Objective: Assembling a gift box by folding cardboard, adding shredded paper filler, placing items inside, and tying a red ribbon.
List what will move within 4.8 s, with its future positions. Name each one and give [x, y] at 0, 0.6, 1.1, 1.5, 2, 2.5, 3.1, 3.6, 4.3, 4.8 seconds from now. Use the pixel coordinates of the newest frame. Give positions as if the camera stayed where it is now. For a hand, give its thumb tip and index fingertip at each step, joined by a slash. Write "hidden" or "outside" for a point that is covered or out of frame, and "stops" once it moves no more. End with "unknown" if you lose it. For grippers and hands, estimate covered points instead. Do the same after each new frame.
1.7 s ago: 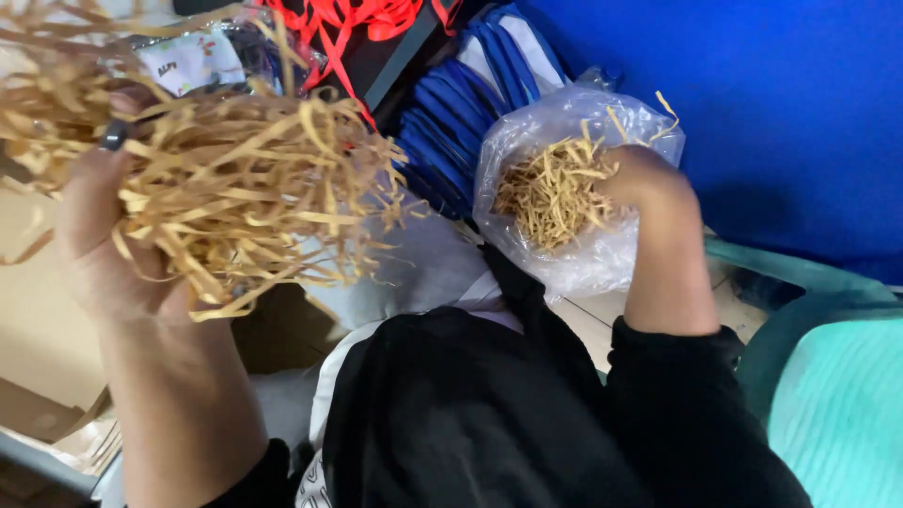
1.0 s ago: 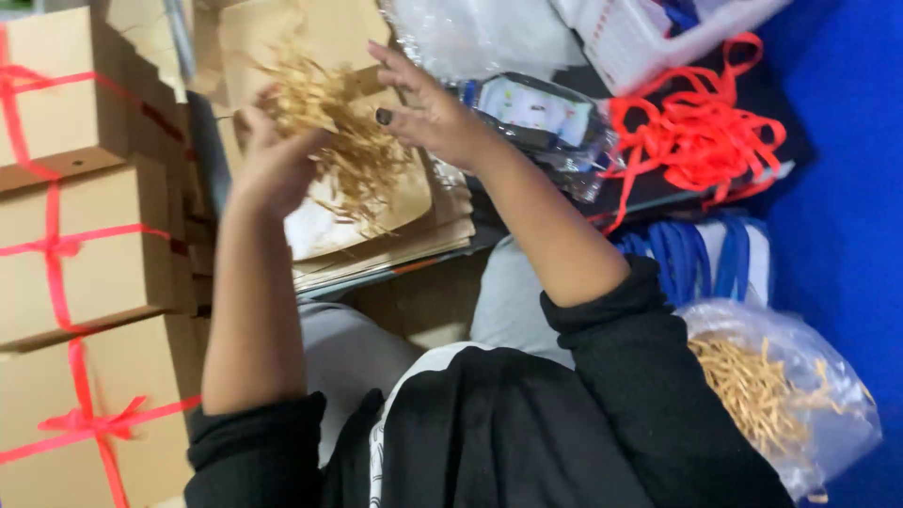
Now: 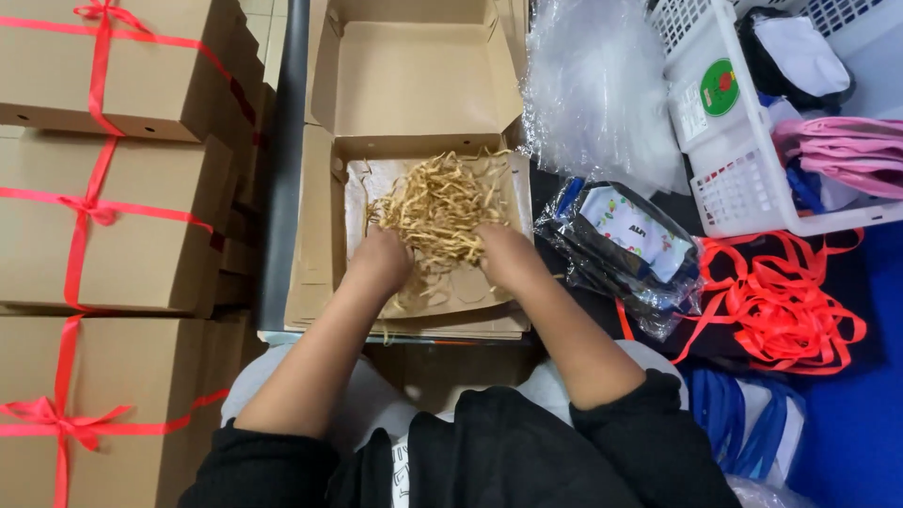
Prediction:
bunch of tan shredded paper: [443, 214] [449, 226] [449, 220] [445, 222] [455, 217] [448, 225] [450, 215] [453, 207] [471, 244] [471, 244]
brown cardboard gift box: [430, 226] [430, 226] [430, 226] [430, 226] [430, 226] [430, 226] [430, 226] [430, 226] [430, 226] [468, 230]
wrapped black pouch with white floral print: [632, 234] [632, 234] [632, 234] [632, 234] [632, 234] [632, 234] [632, 234] [632, 234] [614, 229] [543, 176]
left hand: [402, 256]/[390, 250] [431, 272]/[444, 236] [417, 250]/[429, 211] [429, 277]/[421, 199] [402, 239]/[420, 199] [433, 268]/[426, 200] [421, 302]/[442, 221] [437, 281]/[435, 210] [406, 243]/[392, 195] [386, 219]/[373, 170]
right hand: [487, 262]/[476, 239] [478, 251]/[454, 192] [505, 228]/[485, 175] [471, 251]/[476, 192] [491, 201]/[512, 144] [472, 265]/[476, 207] [498, 284]/[498, 255] [471, 287]/[460, 261] [635, 243]/[656, 216] [606, 173]/[590, 147]

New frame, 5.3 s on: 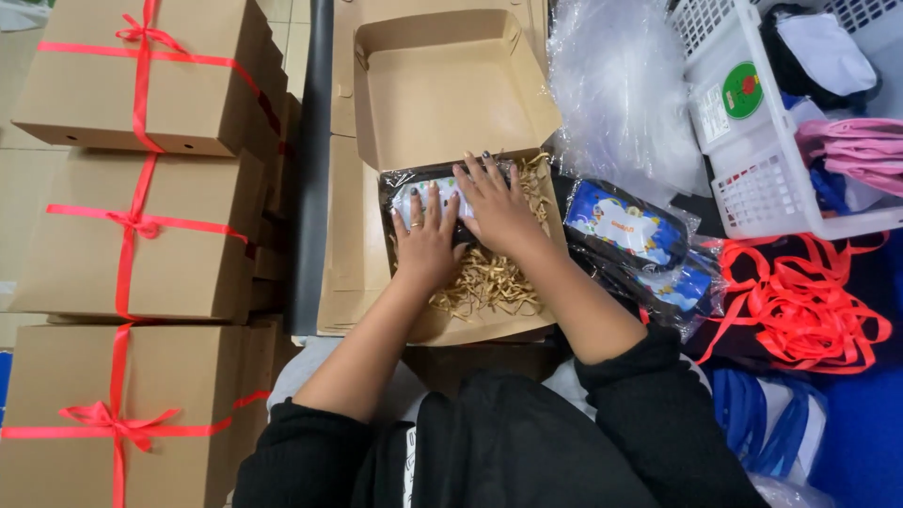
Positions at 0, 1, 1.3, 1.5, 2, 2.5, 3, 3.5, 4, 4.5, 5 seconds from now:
wrapped black pouch with white floral print: [444, 198] [446, 211] [471, 191] stops
wrapped blue printed pouch: [624, 226] [624, 226] [615, 222] [621, 216] [492, 240] [472, 228] [464, 229] [477, 232] [496, 232] stops
wrapped blue printed pouch: [669, 285] [669, 285] [669, 285] [669, 285] [669, 285] [669, 285] [669, 285] [669, 285] [642, 265] [544, 304] [543, 288]
left hand: [462, 247]/[454, 196] [458, 254]/[438, 208] [436, 250]/[423, 203] [416, 244]/[410, 209] [412, 201]/[412, 186] [454, 267]/[447, 203] [460, 257]/[435, 202] [464, 251]/[440, 203] [425, 218]/[434, 195] [400, 199]/[419, 182] [507, 309]/[524, 249]
right hand: [467, 216]/[458, 170] [541, 204]/[543, 155] [637, 248]/[662, 212] [649, 240]/[671, 211] [539, 225]/[527, 211] [490, 235]/[478, 186] [486, 243]/[481, 204] [553, 222]/[548, 188] [655, 248]/[662, 234] [516, 247]/[497, 239] [601, 210]/[591, 190]

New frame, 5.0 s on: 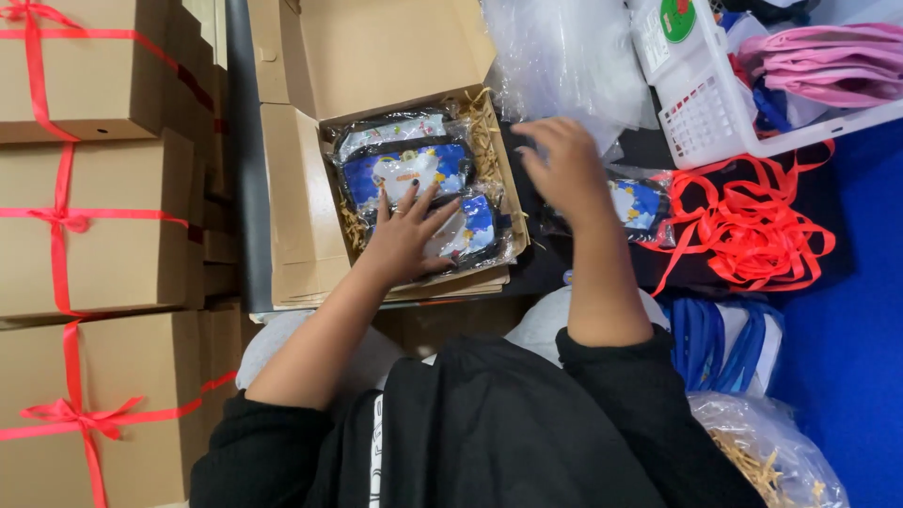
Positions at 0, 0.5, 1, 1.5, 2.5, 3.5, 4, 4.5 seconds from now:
wrapped blue printed pouch: [444, 230] [455, 229] [410, 240] [410, 240] [410, 240] [410, 240] [410, 240] hidden
wrapped blue printed pouch: [628, 205] [595, 201] [594, 160] [457, 187] [458, 192] [458, 192] [458, 192] hidden
left hand: [450, 265]/[459, 202] [438, 260]/[446, 189] [417, 239]/[427, 189] [409, 210]/[403, 170] [297, 157]/[276, 141] [307, 150]/[293, 145] [263, 141]/[304, 144] [331, 167]/[317, 166]
right hand: [526, 150]/[513, 130] [585, 200]/[596, 167] [642, 133]/[643, 129] [450, 211]/[446, 152] [493, 69]/[500, 69] [482, 68]/[490, 56] [510, 113]/[513, 102] [512, 145]/[502, 133]

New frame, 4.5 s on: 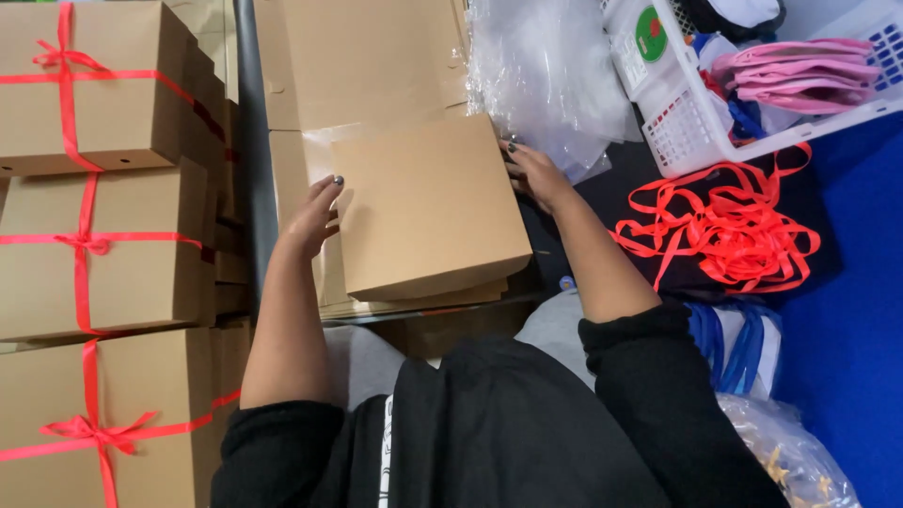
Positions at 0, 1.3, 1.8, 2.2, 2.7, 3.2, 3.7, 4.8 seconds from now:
length of red ribbon: hidden hidden [601, 231] [601, 231] [601, 231] [601, 231] [601, 231] [621, 241]
left hand: [340, 179]/[327, 179] [384, 220]/[330, 169] [392, 251]/[344, 184] [403, 245]/[348, 187] [404, 241]/[347, 184] [404, 241]/[349, 183] [417, 295]/[417, 229] [448, 269]/[433, 216]
right hand: [509, 151]/[500, 142] [499, 225]/[504, 201] [420, 247]/[411, 208] [408, 176]/[397, 147] [472, 152]/[472, 121] [494, 227]/[497, 193] [480, 286]/[502, 209] [560, 245]/[550, 254]

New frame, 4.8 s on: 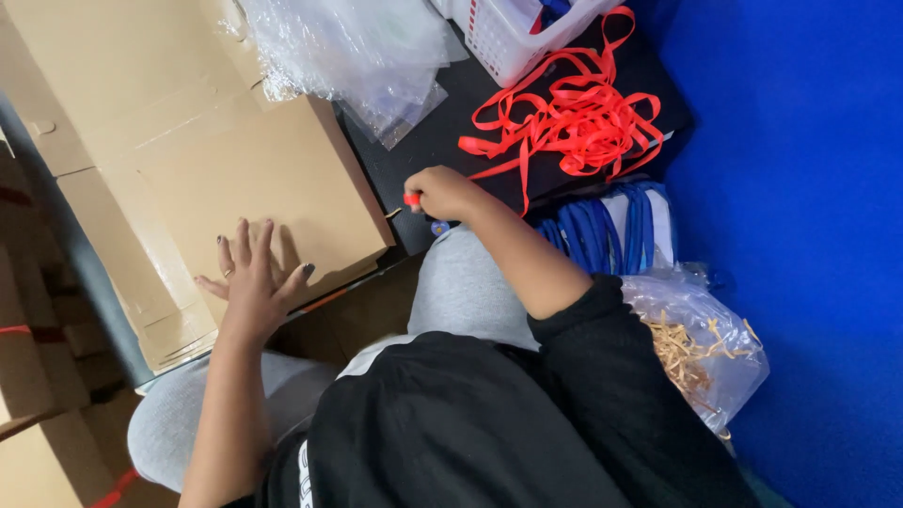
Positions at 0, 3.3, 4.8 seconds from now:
length of red ribbon: [480, 172] [334, 244] [263, 192]
left hand: [307, 270]/[270, 221] [115, 251]/[100, 232] unknown
right hand: [421, 199]/[415, 212] [354, 133]/[343, 72] [488, 68]/[488, 69]

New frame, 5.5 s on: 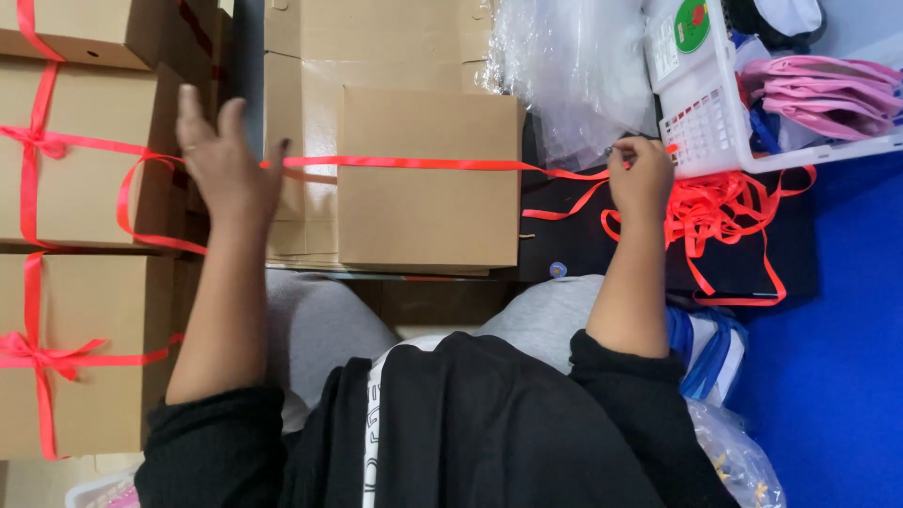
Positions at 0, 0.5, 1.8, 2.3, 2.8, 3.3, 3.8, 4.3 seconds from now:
brown cardboard gift box: [429, 178] [429, 178] [429, 178] [429, 178] [431, 177] [446, 180] [470, 138] [446, 184]
length of red ribbon: [416, 164] [425, 158] [435, 166] [430, 166] [428, 163] [442, 159] [456, 187] [370, 171]
left hand: [277, 148]/[242, 108] [412, 204]/[377, 159] [372, 179]/[350, 164] [372, 180]/[338, 162] [364, 174]/[340, 167] [364, 166]/[348, 166] [357, 191]/[344, 131] [361, 200]/[382, 185]
right hand: [613, 159]/[615, 150] [508, 168]/[510, 161] [531, 178]/[532, 185] [517, 175]/[525, 171] [506, 172]/[512, 183] [520, 164]/[516, 177] [557, 194]/[558, 156] [535, 183]/[502, 167]

